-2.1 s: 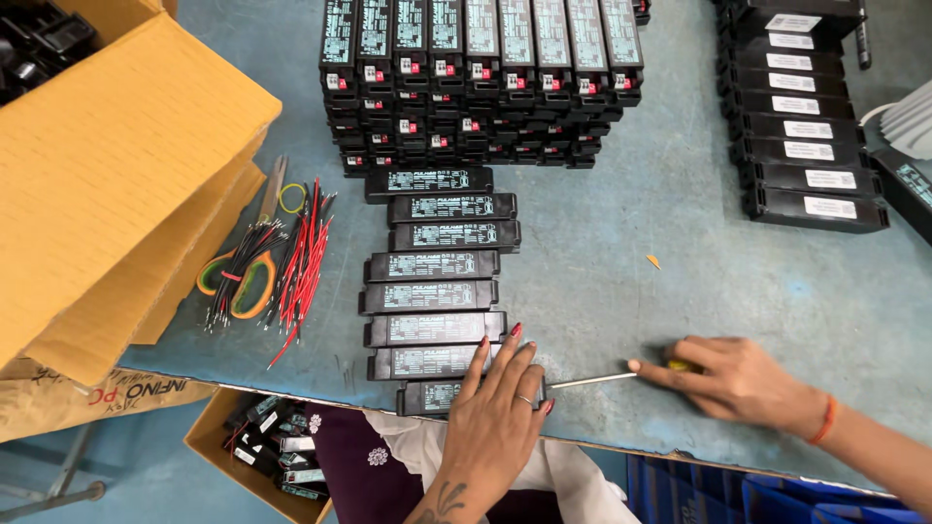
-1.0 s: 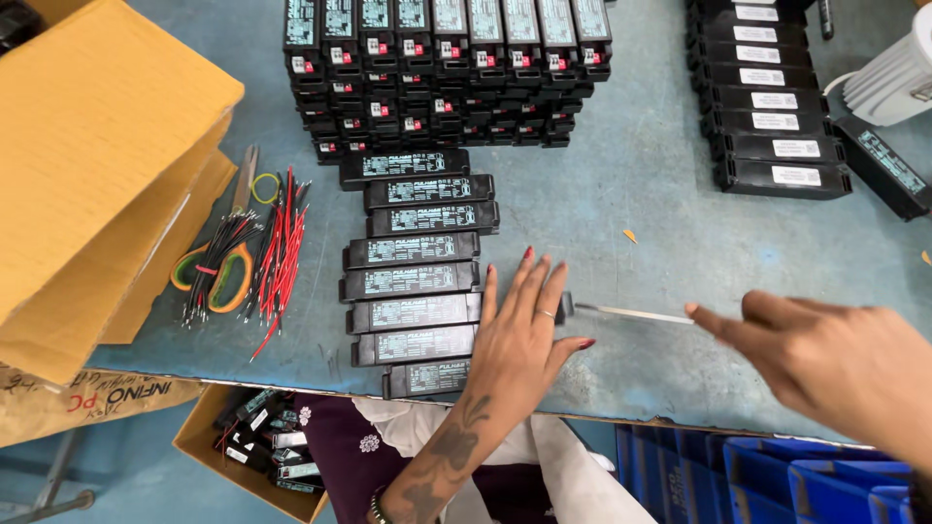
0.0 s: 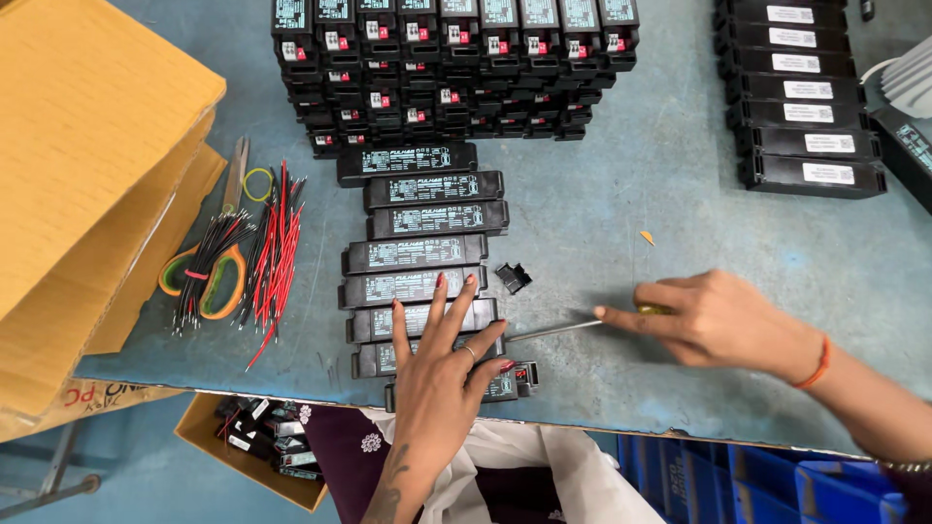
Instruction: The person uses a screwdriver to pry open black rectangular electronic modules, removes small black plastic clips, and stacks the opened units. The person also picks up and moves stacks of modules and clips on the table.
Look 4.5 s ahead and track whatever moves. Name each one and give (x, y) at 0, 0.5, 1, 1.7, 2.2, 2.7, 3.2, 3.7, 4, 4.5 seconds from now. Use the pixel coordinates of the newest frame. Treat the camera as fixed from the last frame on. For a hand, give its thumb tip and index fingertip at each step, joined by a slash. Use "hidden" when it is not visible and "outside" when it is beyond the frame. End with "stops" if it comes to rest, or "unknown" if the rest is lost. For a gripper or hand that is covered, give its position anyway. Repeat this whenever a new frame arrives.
yellow-handled screwdriver: (597, 322) (574, 324) (590, 322) (593, 322) (606, 304) (598, 298) (566, 285) (566, 300) (563, 297) (552, 293)
black rectangular module: (422, 319) (422, 319) (422, 319) (422, 319) (429, 321) (429, 322) (401, 327) (408, 321) (409, 321) (400, 325)
left hand: (508, 365)/(503, 326) (440, 375)/(383, 314) (464, 384)/(391, 310) (507, 400)/(469, 319) (519, 344)/(498, 283) (506, 342)/(473, 261) (499, 341)/(473, 267) (448, 338)/(370, 275) (483, 357)/(429, 275) (478, 352)/(430, 277)
right hand: (657, 331)/(592, 309) (621, 332)/(574, 315) (637, 332)/(593, 315) (668, 327)/(582, 310) (672, 317)/(604, 292) (660, 303)/(603, 292) (646, 291)/(574, 277) (612, 313)/(568, 297) (617, 315)/(559, 288) (626, 306)/(550, 283)

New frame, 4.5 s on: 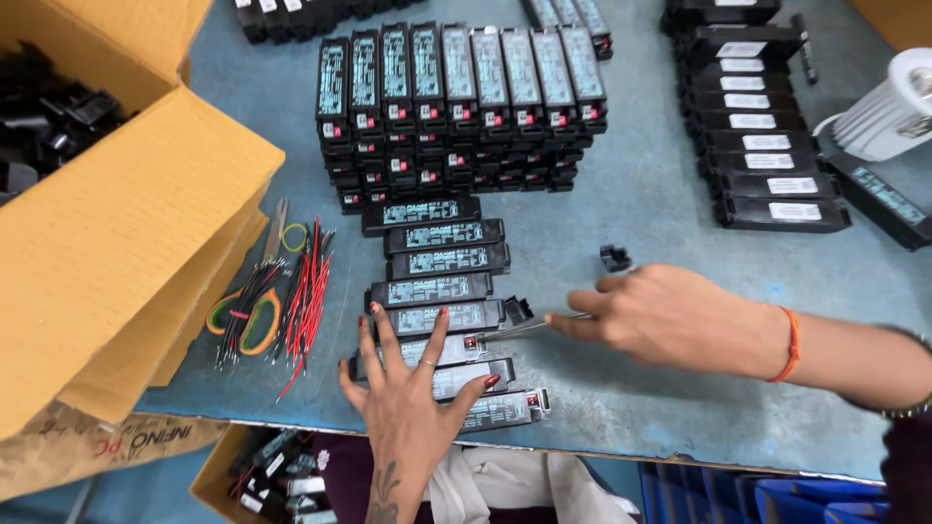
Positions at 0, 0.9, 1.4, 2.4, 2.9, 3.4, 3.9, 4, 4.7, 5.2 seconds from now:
yellow-handled screwdriver: (553, 322) (589, 307) (576, 292) (575, 291) (583, 284) (574, 282) (567, 266) (557, 264) (579, 286) (570, 277)
small black plastic clip: (615, 259) (818, 319) stops
left hand: (489, 380)/(445, 311) (479, 349)/(439, 288) (478, 349)/(443, 290) (478, 343)/(448, 286) (478, 344)/(445, 287) (477, 351)/(450, 281) stops
right hand: (619, 331)/(551, 313) (641, 320)/(592, 304) (638, 292)/(572, 281) (634, 290)/(569, 285) (635, 283)/(571, 277) (630, 290)/(575, 279) (629, 264)/(559, 262) (611, 261)/(550, 261) (636, 294)/(577, 284) (612, 281)/(568, 274)

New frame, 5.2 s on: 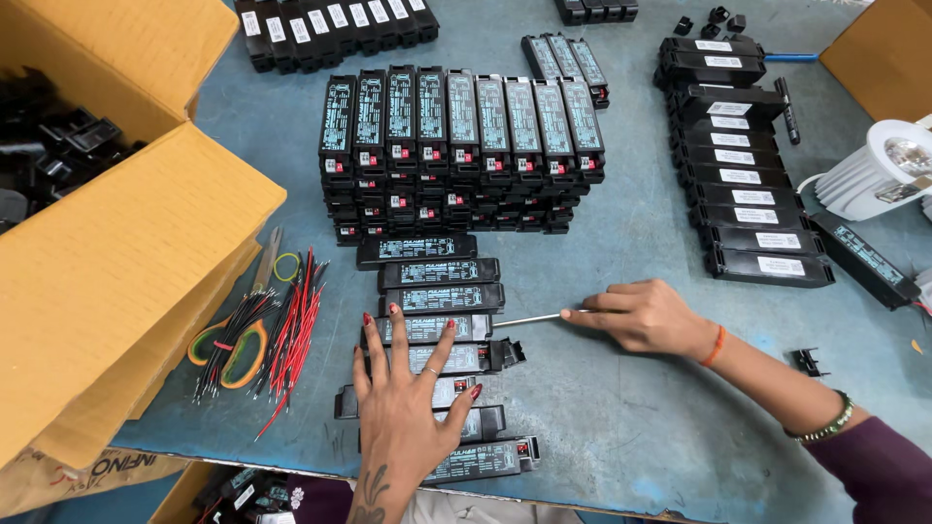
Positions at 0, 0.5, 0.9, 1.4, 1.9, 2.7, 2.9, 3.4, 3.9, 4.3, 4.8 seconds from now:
yellow-handled screwdriver: (565, 316) (544, 302) (589, 288) (573, 291) (572, 286) (571, 285) (554, 282) (582, 264) (573, 262) (568, 251) (564, 238)
small black plastic clip: hidden (480, 300) (491, 286) (491, 286) (491, 286) (499, 295) (508, 308) (526, 320) stops
left hand: (472, 388)/(452, 321) (473, 386)/(453, 319) (474, 382)/(443, 314) (478, 355)/(458, 296) (478, 355)/(457, 295) (476, 357)/(460, 294) (478, 355)/(460, 294) (481, 356)/(458, 290) (485, 341)/(455, 264) stops
right hand: (607, 322)/(564, 313) (592, 303)/(541, 293) (645, 297)/(577, 282) (615, 298)/(571, 288) (627, 288)/(574, 286) (622, 293)/(566, 277) (595, 284)/(547, 274) (638, 272)/(577, 258) (625, 263)/(572, 257) (620, 249)/(560, 246) (609, 236)/(555, 234)

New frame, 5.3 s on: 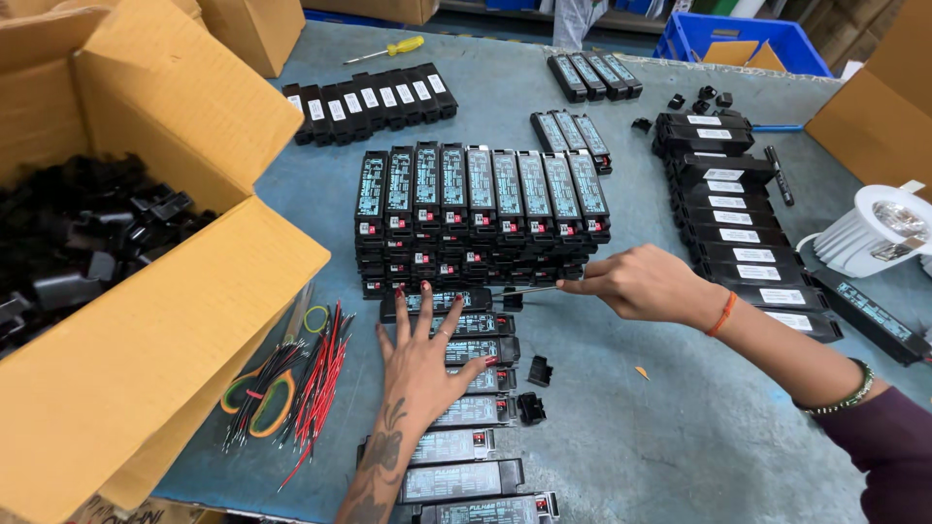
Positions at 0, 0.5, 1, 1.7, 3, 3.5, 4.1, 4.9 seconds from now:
yellow-handled screwdriver: (562, 287) (557, 291) (531, 282) (558, 294) (589, 355) (564, 328) (633, 363) (650, 378)
small black plastic clip: hidden hidden hidden hidden hidden (533, 341) (554, 392) (554, 392)
left hand: (486, 363)/(460, 297) (487, 362)/(463, 298) (487, 360)/(463, 297) (483, 362)/(462, 301) (483, 361)/(462, 302) (483, 362)/(465, 301) (486, 355)/(464, 300) (485, 427)/(478, 374)
right hand: (605, 290)/(559, 284) (604, 300)/(555, 290) (553, 288)/(551, 287) (599, 302)/(549, 292) (633, 364)/(582, 347) (603, 328)/(560, 328) (667, 388)/(638, 355) (531, 484)/(500, 471)

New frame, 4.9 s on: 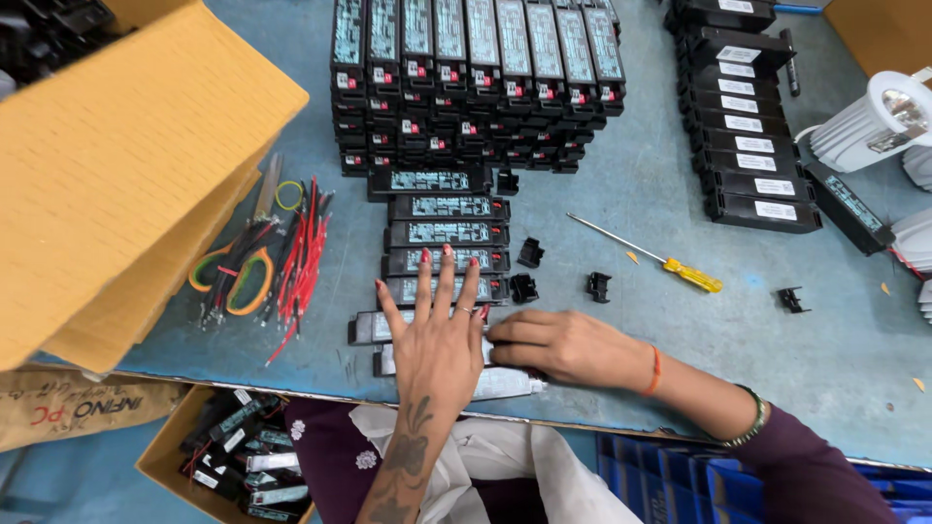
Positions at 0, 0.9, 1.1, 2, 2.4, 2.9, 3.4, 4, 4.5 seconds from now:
small black plastic clip: (523, 288) (523, 288) (523, 288) (523, 288) (523, 288) (525, 297) (532, 312) (602, 285) (607, 270)
left hand: (479, 314)/(473, 260) (478, 318)/(471, 266) (473, 292)/(456, 250) (462, 234)/(437, 183) (464, 233)/(439, 185) stops
right hand: (524, 366)/(495, 354) (544, 243)/(516, 216) (493, 201)/(461, 182) (508, 167)/(491, 164) (514, 206)/(496, 178) (533, 303)/(531, 278) (537, 333)/(537, 300) (599, 305)/(611, 278) (602, 287)/(618, 262)

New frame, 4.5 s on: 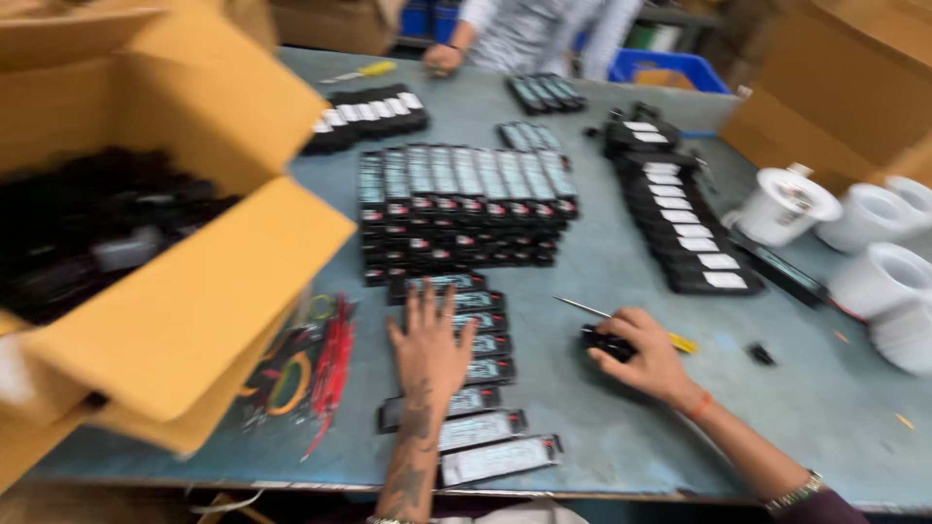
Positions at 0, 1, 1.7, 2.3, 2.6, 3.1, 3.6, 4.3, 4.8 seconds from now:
black rectangular module: (499, 460) (499, 460) (499, 460) (499, 460) (497, 464) (540, 459) (602, 407) (573, 336) (568, 329)
black rectangular module: (467, 431) (467, 431) (467, 431) (467, 431) (467, 435) (500, 449) (569, 420) (567, 362) (565, 361)
black rectangular module: (438, 408) (438, 408) (438, 408) (438, 408) (455, 403) (468, 429) (540, 425) (567, 392) (567, 386)
black rectangular module: (457, 371) (457, 371) (457, 371) (460, 373) (462, 373) (474, 391) (515, 388) (523, 382) (526, 381)
black rectangular module: (454, 346) (454, 346) (454, 346) (459, 347) (462, 348) (467, 363) (493, 369) (493, 386) (496, 386)
black rectangular module: (453, 325) (453, 325) (453, 325) (457, 324) (459, 324) (459, 336) (470, 354) (465, 395) (470, 395)
black rectangular module: (451, 303) (451, 303) (451, 303) (456, 303) (458, 303) (456, 313) (453, 336) (444, 403) (450, 402)
black rectangular module: (437, 285) (437, 285) (437, 285) (440, 285) (442, 284) (438, 297) (429, 334) (430, 443) (441, 433)
left hand: (473, 321)/(449, 284) (477, 321)/(451, 286) (471, 320)/(447, 285) (468, 313)/(449, 281) (462, 312)/(442, 282) (456, 321)/(425, 287) (448, 345)/(408, 341) (446, 437)/(407, 450) (507, 456)/(488, 387)
right hand: (592, 353)/(601, 331) (633, 242)/(630, 226) (629, 300)/(613, 287) (357, 360)/(307, 323) (463, 499)/(448, 434) (517, 502)/(489, 460) (594, 479)/(624, 392) (587, 422)/(569, 327) (553, 431)/(556, 326)

